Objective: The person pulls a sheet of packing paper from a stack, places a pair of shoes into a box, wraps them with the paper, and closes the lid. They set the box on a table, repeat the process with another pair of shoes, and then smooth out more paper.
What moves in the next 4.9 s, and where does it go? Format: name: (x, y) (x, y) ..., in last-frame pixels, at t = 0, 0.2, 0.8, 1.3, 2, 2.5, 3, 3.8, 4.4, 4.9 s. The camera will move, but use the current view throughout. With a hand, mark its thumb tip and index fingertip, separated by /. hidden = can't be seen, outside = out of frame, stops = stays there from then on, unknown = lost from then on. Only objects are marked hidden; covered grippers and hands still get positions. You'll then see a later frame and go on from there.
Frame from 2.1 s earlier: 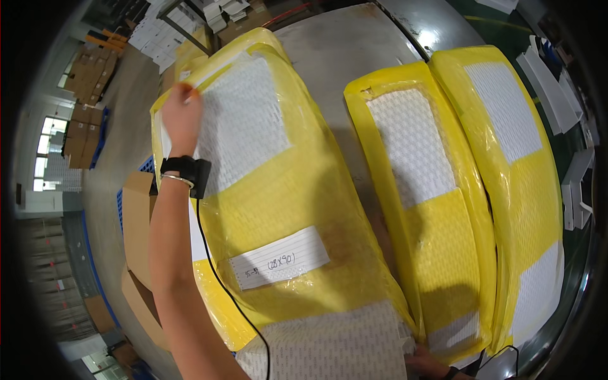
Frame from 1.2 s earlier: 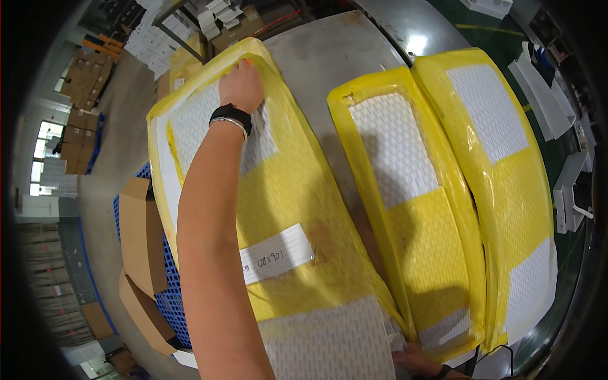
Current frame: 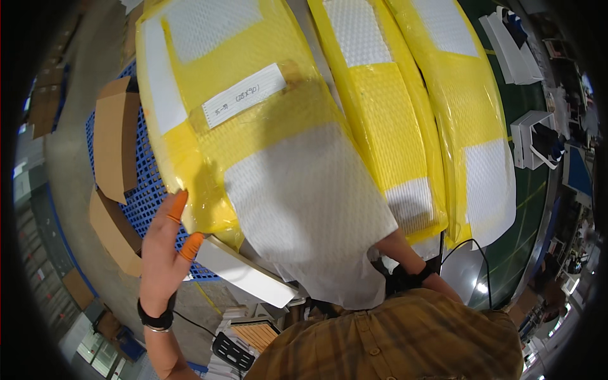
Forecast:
white packing paper sheet: (309, 214) (322, 219) (341, 260) (337, 221) (334, 210) stops
white shoe box: (530, 141) (530, 141) (530, 141) (530, 141) (530, 138) (521, 187) (475, 263) (485, 292) (503, 302) (473, 266)
white shoe box lid: hidden hidden hidden (532, 176) (521, 161) (511, 205) (498, 256) (456, 310) (450, 289) (467, 303)
black and blue sneaker: (545, 147) (545, 147) (545, 147) (545, 147) (545, 147) (532, 201) (479, 295) (452, 326) stops
black and blue sneaker: (548, 136) (548, 136) (548, 136) (548, 136) (548, 136) (540, 186) (492, 285) (448, 329) stops
left hand: (199, 237)/(183, 196) (258, 218)/(249, 179) (340, 264)/(341, 240) (354, 228)/(349, 212) (514, 149)/(528, 144) (508, 215)/(509, 218) (447, 289)/(446, 286) (465, 316)/(465, 312) (511, 316)/(511, 310) (452, 302)/(453, 299)
right hand: (364, 238)/(366, 210) (369, 236)/(375, 201) (391, 254)/(395, 237) (439, 279)/(440, 269) (456, 292)/(455, 287) (512, 269)/(521, 266) (485, 305)/(488, 302) (467, 316)/(470, 305) (434, 313)/(444, 308) (465, 292)/(472, 282)

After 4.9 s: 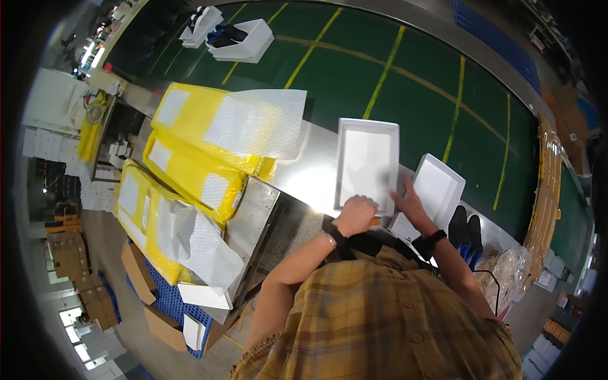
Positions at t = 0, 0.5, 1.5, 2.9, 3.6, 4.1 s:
white packing paper sheet: (258, 123) (258, 122) (370, 176) (374, 165) (386, 169) (404, 156)
white shoe box: (367, 166) (358, 163) (361, 146) stops
black and blue sneaker: (475, 237) (475, 237) (475, 237) (475, 237) (455, 234) (449, 203)
left hand: (371, 217)/(371, 214) (284, 147)/(284, 134) (274, 137)/(264, 139) (302, 159)/(315, 165) (353, 195)/(356, 168) (409, 209)/(425, 194)
right hand: (392, 194)/(404, 176) (383, 190)/(394, 163) (477, 223)/(481, 222) (346, 173)/(346, 168) (437, 234)/(450, 225) (456, 244)/(463, 235)

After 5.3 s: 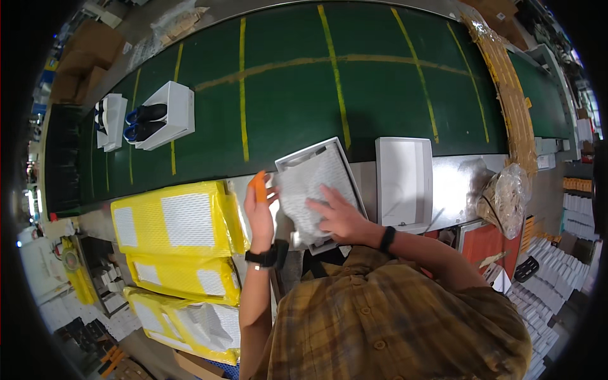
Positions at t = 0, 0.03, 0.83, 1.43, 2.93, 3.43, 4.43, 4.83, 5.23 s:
white shoe box: (320, 190) (320, 190) (308, 243) (316, 197) hidden hidden hidden hidden hidden
white shoe box lid: (404, 183) (404, 183) (329, 190) (312, 183) hidden hidden hidden hidden hidden
white shoe box: (164, 115) (164, 115) (164, 115) (164, 115) (180, 106) (238, 108) (372, 175) (298, 199) (274, 204)
white shoe box lid: (185, 120) (185, 120) (185, 120) (185, 120) (204, 112) (281, 116) (311, 100) stops
black and blue sneaker: (144, 131) (144, 131) (144, 131) (144, 131) (144, 131) (222, 107) (393, 207) (449, 179) (449, 211)
black and blue sneaker: (147, 114) (147, 114) (147, 114) (147, 114) (147, 114) (227, 83) (393, 184) (449, 162) (434, 188)
left hand: (268, 184)/(270, 174) (258, 190)/(261, 177) (251, 215)/(250, 189) (309, 193)/(290, 190) (204, 136)/(180, 123) (275, 144)/(260, 130) (334, 209)/(333, 198) (291, 253)/(281, 241) (266, 253)/(262, 243)
right hand: (334, 233)/(333, 225) (330, 233)/(328, 227) (385, 226)/(358, 193) (345, 185)/(351, 174) (454, 93)/(447, 91) (423, 139)/(413, 136) (405, 216)/(390, 203) (458, 191)/(456, 179) (356, 133)/(344, 113)

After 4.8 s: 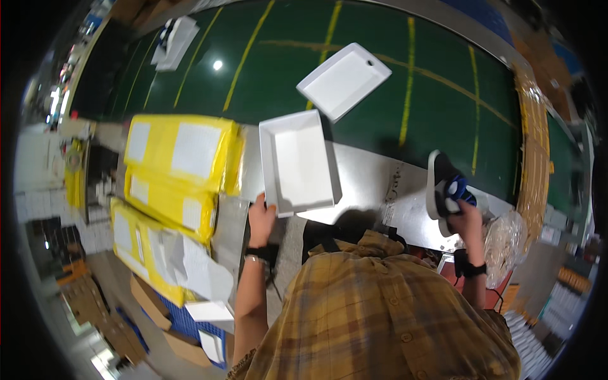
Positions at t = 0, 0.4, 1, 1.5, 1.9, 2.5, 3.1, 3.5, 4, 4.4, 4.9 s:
white packing paper sheet: (195, 264) (195, 264) (195, 264) (187, 260) (240, 250) (273, 203) (308, 171) (310, 174) (292, 174) (248, 175) (284, 169)
white shoe box: (297, 161) (271, 159) (264, 159) stops
white shoe box lid: (344, 81) (344, 81) (370, 109) (380, 172) stops
black and blue sneaker: (443, 195) (432, 227) (432, 227) (432, 227) (432, 227) (432, 227) (453, 218) (464, 229) (322, 183) (274, 175) hidden
black and blue sneaker: (450, 182) (428, 205) stops
left hand: (271, 207)/(268, 193) (248, 197)/(250, 188) (242, 267)/(215, 262) (275, 254)/(273, 251) (195, 255)/(184, 253) (185, 218)/(181, 219) (187, 179)/(176, 180) (186, 179)/(176, 180) (182, 181)/(175, 182) (161, 199)/(171, 193) (261, 197)/(246, 167)
right hand: (451, 216)/(453, 205) (373, 124)/(368, 103) (391, 147)/(393, 141) (335, 260)/(316, 225) (342, 212)/(348, 200) (414, 167)/(417, 163) (444, 228)/(449, 215) (458, 242)/(476, 227) (330, 204)/(342, 176) (276, 188)/(284, 168) (308, 160)/(306, 145)

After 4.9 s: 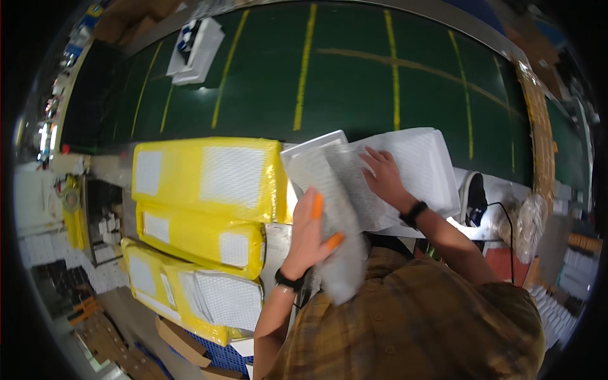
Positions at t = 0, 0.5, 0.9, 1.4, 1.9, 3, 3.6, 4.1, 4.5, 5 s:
white packing paper sheet: (361, 190) (384, 173) (403, 177) (392, 174) (399, 182) (326, 187) (334, 197) (330, 198) (333, 191) (333, 191)
white shoe box: (318, 171) (318, 171) (318, 171) (318, 171) (318, 171) (318, 171) (318, 171) (332, 190) stops
white shoe box lid: (427, 176) (427, 176) (427, 176) (427, 176) (427, 176) (427, 176) (427, 176) (427, 176) (425, 179) (403, 186)
black and blue sneaker: (474, 199) (475, 199) (473, 183) (334, 202) (341, 177) hidden hidden hidden hidden hidden
left hand: (337, 222)/(312, 191) (349, 203)/(337, 178) (354, 197)/(351, 172) (321, 204)/(310, 209) (330, 160)/(322, 167) (341, 230)/(323, 203) (348, 238)/(339, 214) (368, 255)/(366, 234) (370, 246)/(365, 232) (391, 205)/(367, 176)
right hand: (368, 174)/(363, 158) (462, 218)/(474, 213) (469, 218)/(478, 210) (397, 231)/(386, 234) (396, 220)/(396, 208) (351, 200)/(331, 176) (317, 179)/(302, 167) (324, 180)/(311, 165) (406, 201)/(410, 186) (440, 201)/(421, 196)

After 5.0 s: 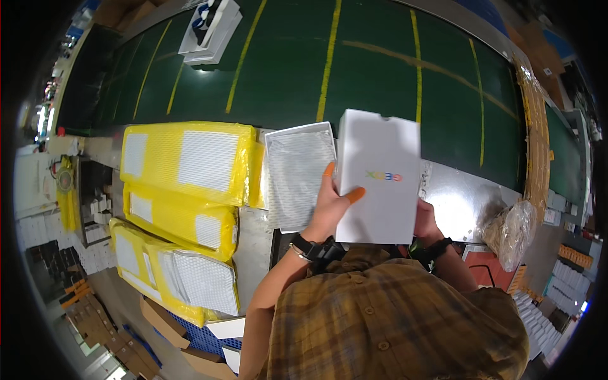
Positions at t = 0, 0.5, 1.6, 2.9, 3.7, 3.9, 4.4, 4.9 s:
white shoe box: (300, 178) (298, 190) (303, 177) (511, 295) (499, 305) (499, 305) hidden hidden
white shoe box lid: (378, 178) (296, 177) (304, 169) (519, 298) (503, 304) (503, 304) hidden hidden
white shoe box with nested lid: (211, 33) (211, 33) (211, 33) (211, 33) (211, 33) (211, 33) (231, 23) (293, 68)
pair of black and blue sneakers: (203, 21) (203, 21) (203, 21) (203, 21) (203, 21) (203, 21) (233, 9) (283, 30)
left hand: (363, 195)/(341, 165) (280, 194)/(271, 178) (289, 184)/(278, 183) (394, 240)/(398, 228) (379, 196)/(380, 188) (314, 149)/(312, 140) (235, 57)/(235, 49) (329, 137)/(334, 131)
right hand: (417, 196)/(398, 189) (322, 209)/(335, 178) (343, 164)/(336, 170) (495, 308)/(493, 295) (481, 232)/(486, 225) (398, 174)/(396, 153) (379, 147)/(379, 141) (330, 71)/(324, 49)

